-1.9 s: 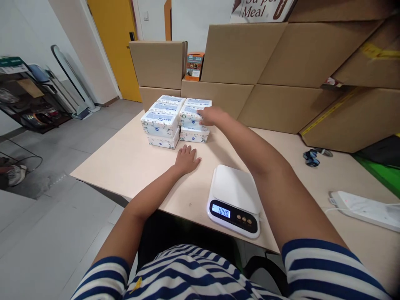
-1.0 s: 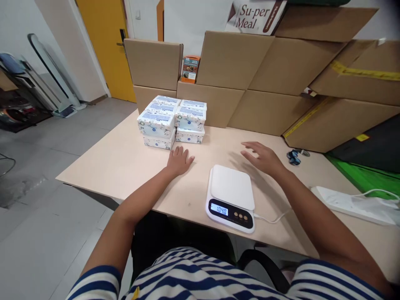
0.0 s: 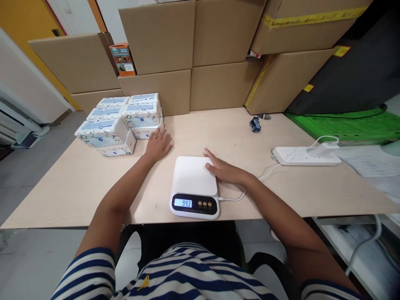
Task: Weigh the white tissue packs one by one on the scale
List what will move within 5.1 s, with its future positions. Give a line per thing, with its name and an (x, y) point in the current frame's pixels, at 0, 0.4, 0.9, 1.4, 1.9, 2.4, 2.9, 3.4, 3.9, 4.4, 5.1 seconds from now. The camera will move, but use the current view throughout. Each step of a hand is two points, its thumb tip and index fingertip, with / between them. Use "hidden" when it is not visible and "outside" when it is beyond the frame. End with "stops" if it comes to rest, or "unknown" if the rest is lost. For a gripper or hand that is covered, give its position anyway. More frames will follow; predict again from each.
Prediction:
white tissue pack: (141, 114) (141, 114) (141, 114) (141, 114) (141, 114) (141, 114) (141, 114) (141, 114) (140, 119) (141, 120) (162, 103)
left hand: (170, 144)/(169, 136) (169, 137)/(168, 132) (169, 139)/(168, 132) (169, 139)/(168, 130) (176, 138)/(170, 127) (174, 138)/(171, 127) (171, 140)/(171, 136) (171, 142)/(169, 137) (172, 143)/(171, 137) (172, 142)/(174, 139) (176, 140)/(176, 141)
right hand: (202, 164)/(202, 148) (206, 167)/(203, 152) (206, 170)/(204, 153) (207, 171)/(205, 151) (205, 175)/(207, 149) (222, 155)/(221, 144) (208, 148)/(211, 132) (152, 129)/(142, 110) (142, 136)/(140, 110) (144, 136)/(137, 109) (153, 110)/(153, 86)

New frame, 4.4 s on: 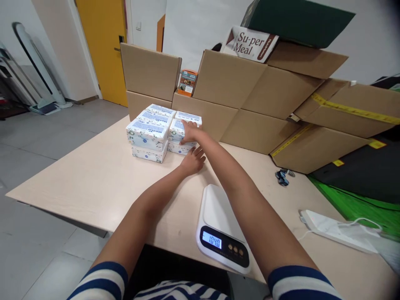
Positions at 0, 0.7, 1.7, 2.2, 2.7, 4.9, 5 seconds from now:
white tissue pack: (183, 132) (216, 123) (270, 152) stops
right hand: (178, 147)/(181, 121) (210, 130)/(214, 109) unknown

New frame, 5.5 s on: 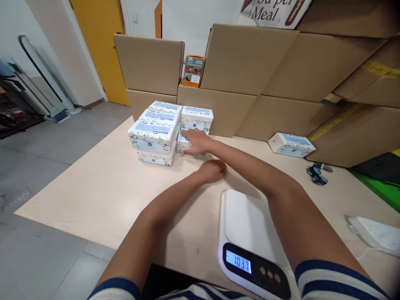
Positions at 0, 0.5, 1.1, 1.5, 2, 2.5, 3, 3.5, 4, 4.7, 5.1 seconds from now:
white tissue pack: (190, 143) (193, 143) (193, 142) (238, 149) (258, 212) (287, 221) (287, 221) (287, 221) (287, 221) (264, 219) (299, 135)
right hand: (184, 153)/(182, 134) (181, 157)/(183, 138) (190, 152)/(196, 129) (226, 178)/(242, 122) (263, 237)/(252, 190) (320, 196)/(337, 164) (288, 200)/(304, 166) (388, 214)/(316, 166) (389, 218)/(318, 167) (267, 241)/(246, 189) (297, 144)/(298, 120)

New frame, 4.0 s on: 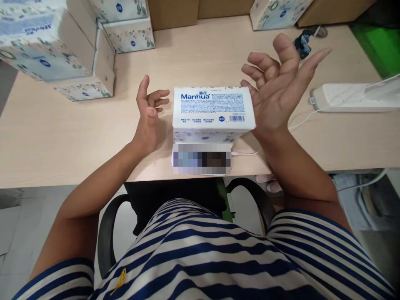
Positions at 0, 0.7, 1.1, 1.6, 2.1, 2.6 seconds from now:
white tissue pack: (213, 112) (193, 121) outside outside outside outside
left hand: (148, 117)/(148, 74) (186, 149)/(164, 95) (144, 103)/(115, 77) (136, 94)/(115, 77) (131, 92)/(120, 82) (126, 94)/(114, 87)
right hand: (316, 63)/(268, 26) (203, 140)/(181, 95) (263, 5)/outside outside outside (248, 55)/(266, 9)

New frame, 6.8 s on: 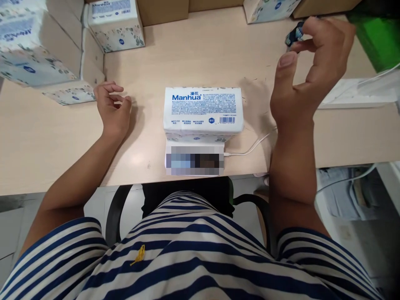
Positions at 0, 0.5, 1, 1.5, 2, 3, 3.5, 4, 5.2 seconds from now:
white tissue pack: (203, 112) (203, 112) (203, 112) (203, 112) (203, 112) (232, 37) (256, 12) (262, 12) (277, 14)
left hand: (140, 95)/(118, 92) (138, 97)/(121, 93) (140, 101)/(123, 93) (128, 97)/(124, 92) (126, 98)/(122, 92) (118, 96)/(115, 97) (118, 96)/(113, 95) (119, 97)/(113, 97) (125, 103)/(126, 102)
right hand: (289, 64)/(295, 24) (277, 67)/(276, 33) (272, 74)/(277, 36) (272, 67)/(272, 39) (265, 72)/(269, 42) (235, 55)/(225, 22) (247, 28)/(254, 11) (251, 23)/(260, 7) (206, 23)/(213, 3)

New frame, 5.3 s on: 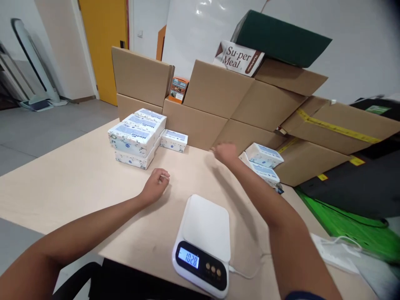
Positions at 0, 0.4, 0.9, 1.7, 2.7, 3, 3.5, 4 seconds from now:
white tissue pack: (174, 140) (171, 143) (176, 152) (217, 209) (221, 211) stops
left hand: (168, 179)/(168, 178) (168, 183)/(170, 182) (168, 184)/(169, 184) (173, 181)/(173, 178) (188, 210)/(194, 209) (186, 210)/(194, 208) (184, 206)/(191, 208) (184, 206)/(192, 208)
right hand: (211, 152)/(215, 151) (167, 146)/(173, 134) (174, 162)/(177, 141) (216, 230)/(213, 182) (259, 208)/(268, 185) (256, 211)/(260, 188) (256, 212)/(257, 190) (262, 213)/(262, 192)

